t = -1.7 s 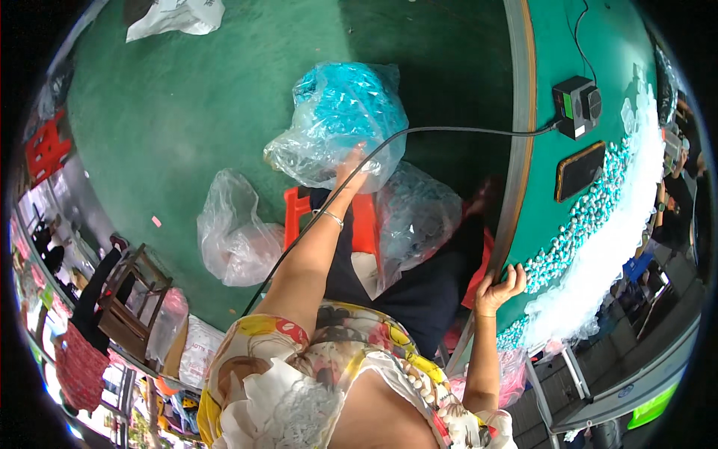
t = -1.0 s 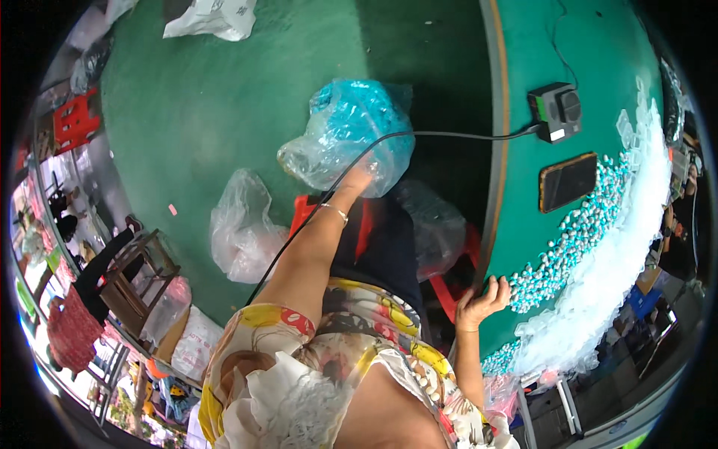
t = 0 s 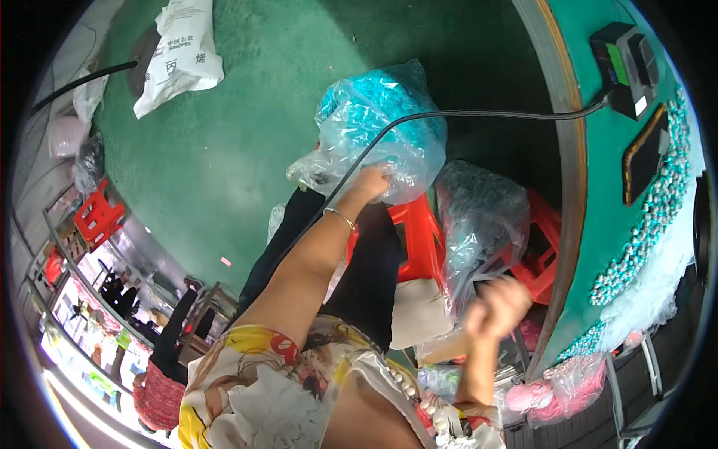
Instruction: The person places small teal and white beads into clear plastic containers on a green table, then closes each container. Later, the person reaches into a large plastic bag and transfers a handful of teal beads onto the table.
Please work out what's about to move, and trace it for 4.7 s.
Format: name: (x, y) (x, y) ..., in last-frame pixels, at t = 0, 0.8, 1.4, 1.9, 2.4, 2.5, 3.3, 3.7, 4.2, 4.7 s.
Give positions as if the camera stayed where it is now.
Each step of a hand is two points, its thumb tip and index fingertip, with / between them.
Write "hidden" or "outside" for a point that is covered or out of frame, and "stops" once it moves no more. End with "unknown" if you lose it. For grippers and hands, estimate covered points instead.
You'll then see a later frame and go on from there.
handful of teal pieces: hidden hidden hidden hidden hidden hidden (382, 139) (381, 143) (387, 165) (401, 165)
left hand: (386, 181)/(385, 175) (358, 131)/(337, 111) (361, 146)/(342, 131) (371, 144)/(351, 131) (365, 136)/(346, 127) (366, 136)/(346, 127) (370, 131)/(353, 125) (372, 128)/(356, 123) (384, 138)/(365, 139) (405, 131)/(394, 130)
right hand: (481, 296)/(479, 287) (415, 154)/(428, 156) (400, 110)/(417, 90) (382, 142)/(386, 128) (375, 138)/(387, 119) (378, 139)/(390, 119) (380, 121)/(401, 105) (376, 124)/(395, 117) (386, 147)/(403, 144) (412, 137)/(414, 131)

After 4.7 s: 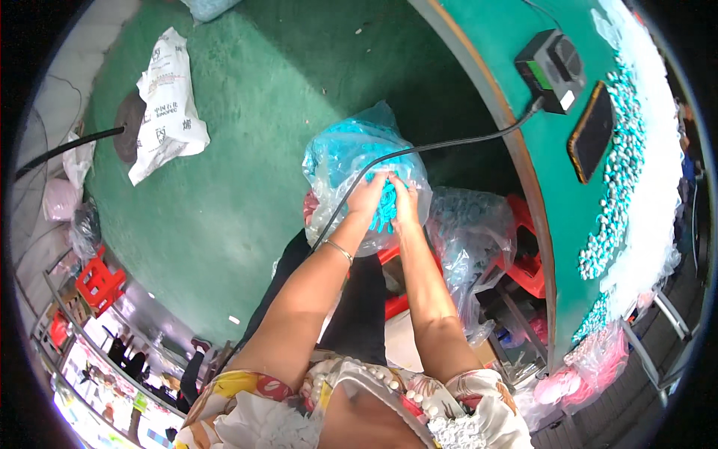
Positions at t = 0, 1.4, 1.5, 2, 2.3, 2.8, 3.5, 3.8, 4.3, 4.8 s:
large clear plastic bag of teal pieces: (363, 168) (376, 190) (376, 190) (376, 190) (376, 190) (376, 190) (376, 190) (376, 190) (374, 187) (364, 169)
handful of teal pieces: (385, 202) (372, 215) (374, 227) (431, 260) (563, 281) (618, 216) (626, 240) (616, 222) stops
small teal looped strap: hidden hidden hidden hidden hidden hidden (558, 293) (578, 281) hidden hidden
left hand: (383, 171)/(373, 172) (376, 201)/(368, 197) (378, 215)/(370, 208) (447, 254)/(444, 248) (591, 278)/(577, 266) (647, 213)/(617, 170) (631, 237)/(641, 198) (589, 247)/(607, 235) (356, 233)/(359, 230) (338, 196)/(331, 183)
right hand: (390, 175)/(391, 169) (383, 211)/(390, 197) (386, 226)/(395, 211) (451, 267)/(461, 247) (587, 296)/(593, 275) (646, 222)/(636, 206) (607, 268)/(618, 265) (574, 281)/(583, 278) (555, 267)/(562, 259) (347, 193)/(349, 183)

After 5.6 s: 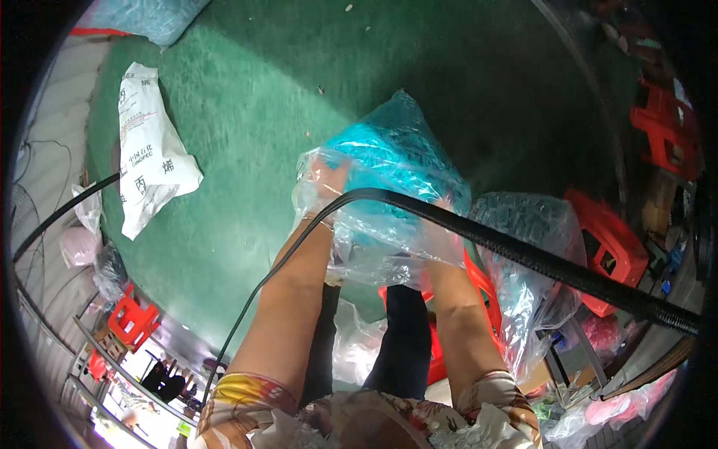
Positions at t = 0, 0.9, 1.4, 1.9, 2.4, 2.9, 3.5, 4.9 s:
large clear plastic bag of teal pieces: (384, 185) (381, 181) (382, 184) (390, 188) (388, 206) (388, 215) (387, 241) (408, 260)
handful of teal pieces: hidden (387, 217) (388, 223) (397, 224) (388, 245) (379, 271) (385, 304) (379, 313)
left hand: (352, 162)/(339, 152) (385, 183)/(364, 168) (387, 191)/(376, 175) (393, 209)/(385, 186) (389, 214)/(367, 200) (376, 252)/(347, 235) (376, 300)/(360, 286) (372, 311)/(370, 289)
right hand: (425, 189)/(441, 179) (401, 180)/(424, 175) (400, 182)/(417, 175) (403, 197)/(408, 187) (407, 218)/(399, 203) (391, 252)/(385, 237) (395, 292)/(389, 280) (396, 302)/(400, 277)

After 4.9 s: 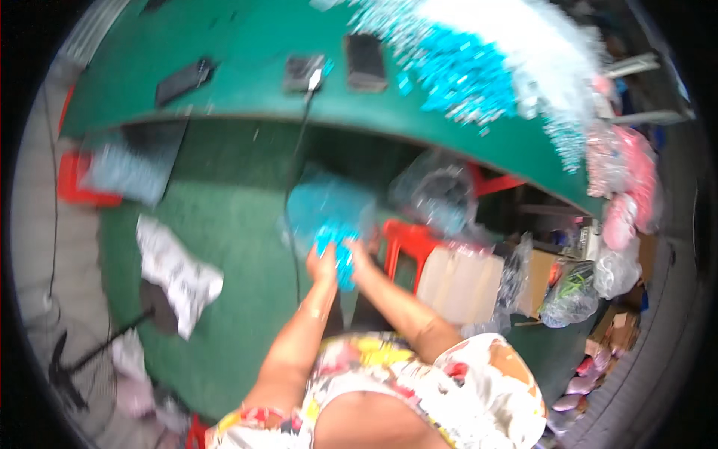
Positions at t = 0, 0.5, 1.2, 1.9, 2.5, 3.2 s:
handful of teal pieces: (339, 249) (353, 257) (471, 104) (469, 60) (464, 61) hidden
left hand: (329, 243)/(325, 237) (342, 254)/(334, 250) (473, 91)/(464, 87) (468, 38)/(440, 28) (451, 30)/(412, 15) (433, 216)/(435, 213)
right hand: (342, 238)/(341, 231) (357, 249)/(355, 243) (488, 94)/(480, 86) (474, 41)/(485, 41) (495, 39)/(502, 33) (456, 259)/(468, 250)

